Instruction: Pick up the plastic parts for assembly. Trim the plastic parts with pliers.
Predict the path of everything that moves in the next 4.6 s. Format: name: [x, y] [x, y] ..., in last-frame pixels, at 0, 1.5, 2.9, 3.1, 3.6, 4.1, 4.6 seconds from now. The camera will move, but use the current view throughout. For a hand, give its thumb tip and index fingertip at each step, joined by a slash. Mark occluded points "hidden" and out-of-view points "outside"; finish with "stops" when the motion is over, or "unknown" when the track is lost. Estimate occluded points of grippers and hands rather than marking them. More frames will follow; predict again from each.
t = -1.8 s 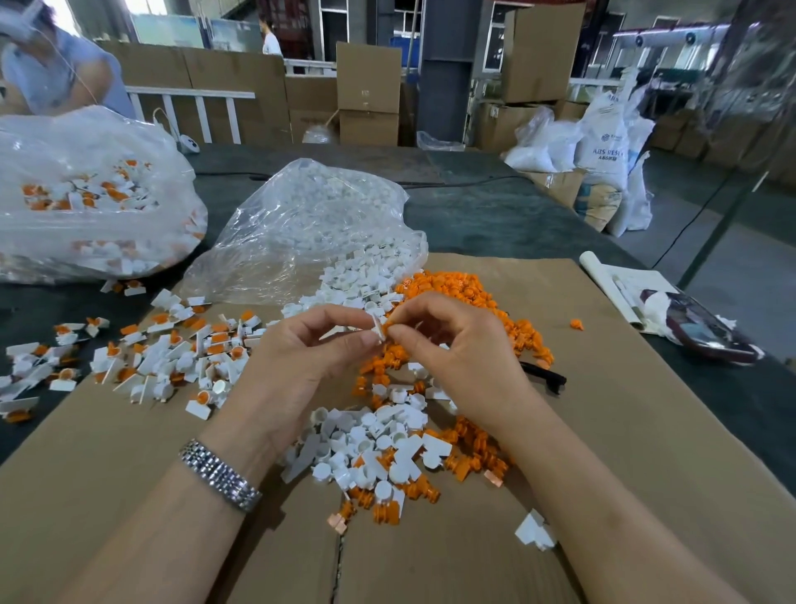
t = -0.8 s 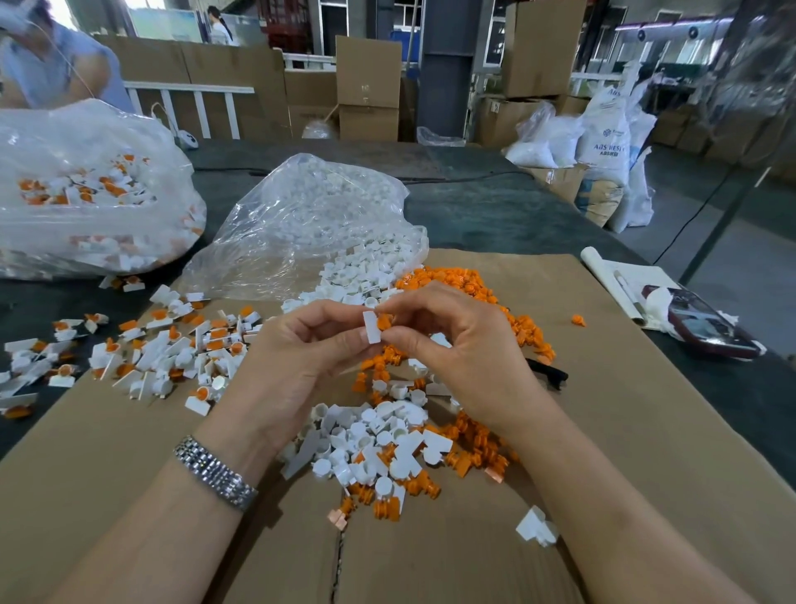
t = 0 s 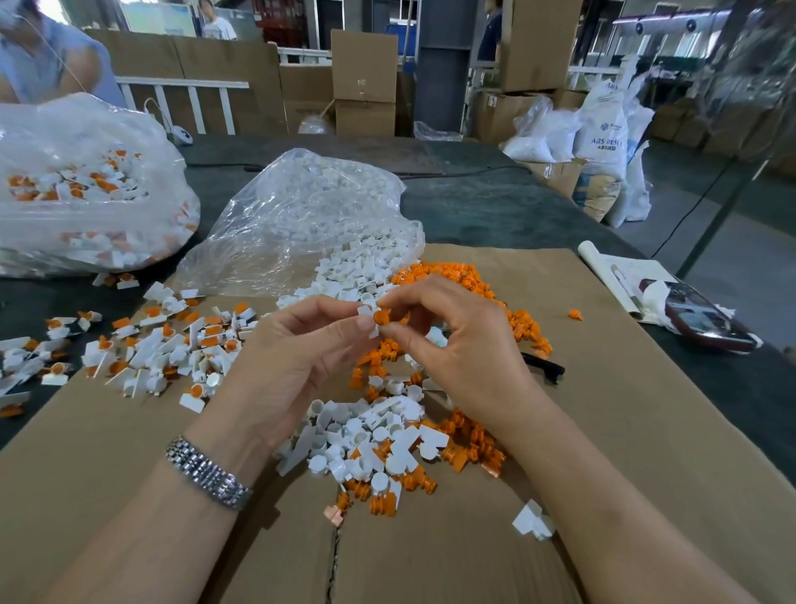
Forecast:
pliers with taped red-and-black handles: [537, 364] [429, 346] [387, 353] [392, 360] [458, 332] [537, 365] [537, 365]
white plastic part: [368, 319] [342, 310] [349, 321] [344, 316] hidden hidden hidden
orange plastic insert: [381, 316] [349, 305] [354, 314] [348, 307] hidden hidden hidden
left hand: [369, 321]/[368, 312] [343, 306]/[347, 302] [345, 320]/[346, 320] [335, 304]/[337, 311] [277, 309]/[286, 291] [342, 346]/[353, 336] [357, 358]/[366, 343]
right hand: [386, 324]/[384, 303] [415, 346]/[424, 373] [361, 353]/[403, 392] [372, 339]/[392, 388] [434, 346]/[473, 329] [374, 369]/[364, 359] [397, 352]/[382, 338]

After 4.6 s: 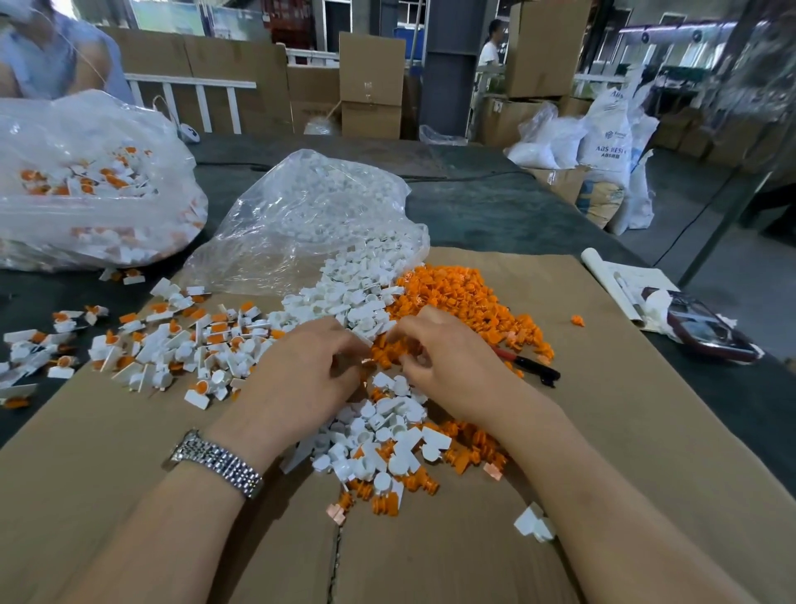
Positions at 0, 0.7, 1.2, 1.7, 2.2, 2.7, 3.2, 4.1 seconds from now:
white plastic part: [366, 361] [338, 329] [376, 328] [373, 328] [376, 334] [371, 318] [372, 328] [364, 329]
left hand: [361, 358]/[370, 344] [366, 335]/[368, 314] [384, 360]/[396, 295] [367, 328]/[387, 329] [381, 339]/[380, 320] [369, 327]/[382, 307] [377, 331]/[379, 314] [368, 338]/[363, 330]
right hand: [400, 353]/[386, 339] [402, 327]/[392, 321] [389, 338]/[387, 340] [392, 329]/[388, 324] [387, 326]/[389, 327] [395, 327]/[385, 300] [388, 334]/[386, 310] [418, 307]/[432, 286]

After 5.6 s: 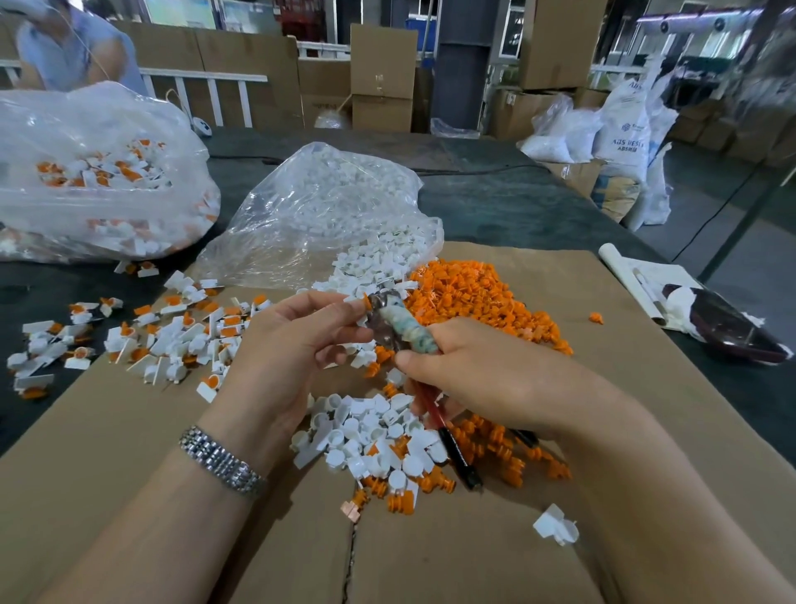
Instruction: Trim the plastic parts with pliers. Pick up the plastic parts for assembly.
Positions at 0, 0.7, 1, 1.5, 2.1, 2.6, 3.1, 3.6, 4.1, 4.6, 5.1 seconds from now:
pliers with taped red-and-black handles: [420, 359] [426, 358] [492, 302] [463, 331] [551, 359] stops
white plastic part: [362, 310] [367, 313] [326, 316] hidden hidden hidden hidden hidden hidden hidden hidden
orange plastic insert: [368, 303] [374, 306] [333, 309] hidden hidden hidden hidden hidden hidden hidden hidden
white plastic part: hidden hidden hidden hidden [355, 334] [359, 324] [371, 338] [382, 324] stops
left hand: [361, 306]/[357, 306] [361, 307]/[364, 310] [312, 290]/[323, 290] [363, 341]/[364, 323] [366, 326]/[367, 331] [364, 327]/[372, 319] [370, 333]/[382, 324] [379, 341]/[394, 325] [383, 327]/[390, 303] stops
right hand: [392, 352]/[414, 381] [391, 341]/[414, 383] [451, 297]/[476, 319] [427, 335]/[465, 313] [409, 346]/[401, 339] [413, 351]/[405, 342] [392, 323]/[390, 322] [400, 323]/[400, 321] [394, 327]/[401, 325] [398, 327]/[397, 306] [400, 323]/[397, 302]

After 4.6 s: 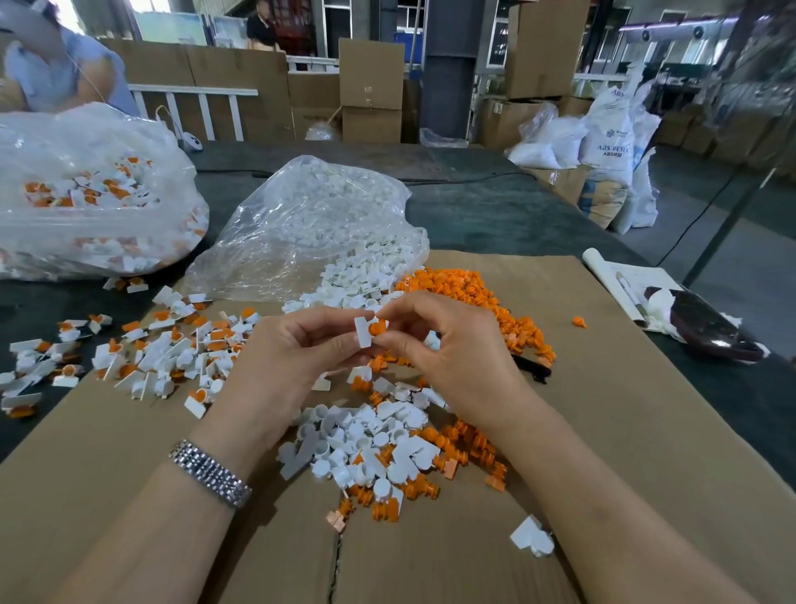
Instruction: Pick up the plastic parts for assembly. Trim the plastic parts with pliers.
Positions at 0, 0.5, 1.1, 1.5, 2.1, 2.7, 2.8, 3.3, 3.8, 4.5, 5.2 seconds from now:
pliers with taped red-and-black handles: [527, 365] [527, 365] [527, 365] [527, 365] [455, 360] [433, 350] [424, 352] [404, 356] [412, 349] [450, 342] [528, 366]
white plastic part: [362, 331] [365, 333] [365, 331] [363, 340] [354, 328] [341, 316] [340, 313] [345, 317] [346, 321] hidden hidden
orange plastic insert: [377, 328] [379, 328] [377, 333] [373, 340] [363, 325] [348, 308] [347, 305] [351, 310] [350, 311] hidden hidden
left hand: [367, 336]/[375, 312] [368, 335]/[378, 314] [367, 346]/[362, 338] [365, 350]/[364, 349] [359, 334]/[356, 331] [347, 312]/[346, 310] [345, 309]/[344, 306] [348, 315]/[344, 316] [339, 314]/[344, 317] [276, 315]/[281, 318] [339, 363]/[339, 361]
right hand: [380, 337]/[380, 316] [383, 333]/[380, 312] [383, 342]/[377, 319] [378, 347]/[370, 326] [431, 367]/[469, 343] [420, 345]/[429, 374] [404, 350]/[422, 384] [371, 346]/[404, 381] [388, 339]/[419, 380] [424, 343]/[450, 316] [406, 351]/[411, 343]

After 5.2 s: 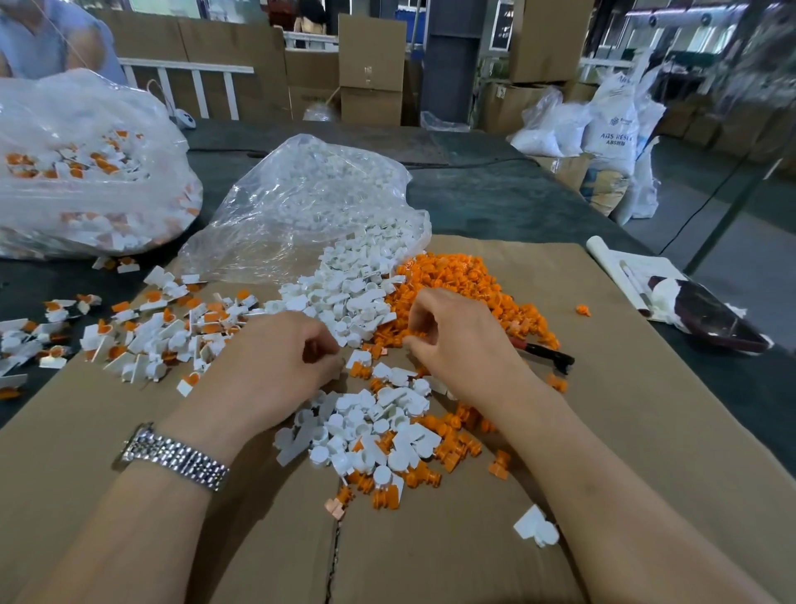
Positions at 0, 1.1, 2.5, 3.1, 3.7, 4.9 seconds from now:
pliers with taped red-and-black handles: [522, 345] [522, 345] [522, 345] [522, 345] [522, 345] [435, 344]
white plastic part: hidden hidden [367, 310] [367, 310] [366, 316] [345, 291]
orange plastic insert: hidden hidden [382, 306] [381, 308] [377, 318] [355, 288]
left hand: [338, 348]/[338, 346] [361, 358]/[358, 365] [363, 316]/[371, 294] [359, 312]/[371, 307] [371, 328]/[368, 316] [351, 293]/[345, 283]
right hand: [407, 336]/[412, 328] [403, 316]/[400, 317] [384, 319]/[376, 294] [386, 318]/[376, 292] [380, 328]/[375, 303] [403, 335]/[424, 371]

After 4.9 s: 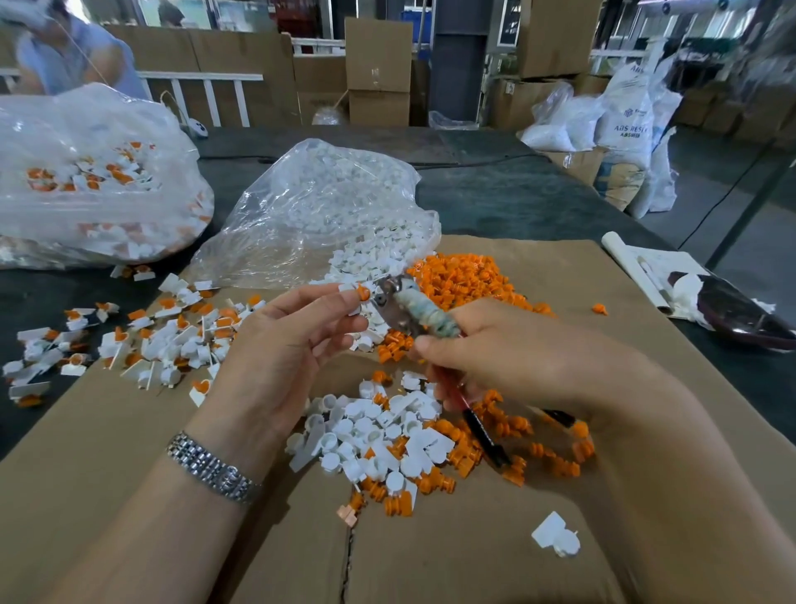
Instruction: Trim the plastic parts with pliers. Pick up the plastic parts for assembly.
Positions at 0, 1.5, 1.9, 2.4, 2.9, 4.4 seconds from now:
pliers with taped red-and-black handles: [444, 349] [483, 332] [560, 359] stops
white plastic part: [353, 295] [335, 324] hidden hidden hidden hidden
orange plastic insert: [363, 293] [343, 323] hidden hidden hidden hidden
white plastic part: hidden hidden hidden [363, 345] [390, 347] [375, 311]
orange plastic insert: hidden hidden hidden hidden [395, 330] [389, 308]
left hand: [359, 298]/[353, 288] [332, 305]/[340, 309] [343, 328]/[352, 305] [379, 341]/[371, 345] [390, 353]/[395, 285] [376, 324]/[381, 297]
right hand: [413, 339]/[435, 375] [448, 340]/[491, 324] [417, 349]/[411, 343] [423, 333]/[422, 336] [404, 327]/[402, 328] [395, 322]/[387, 301]

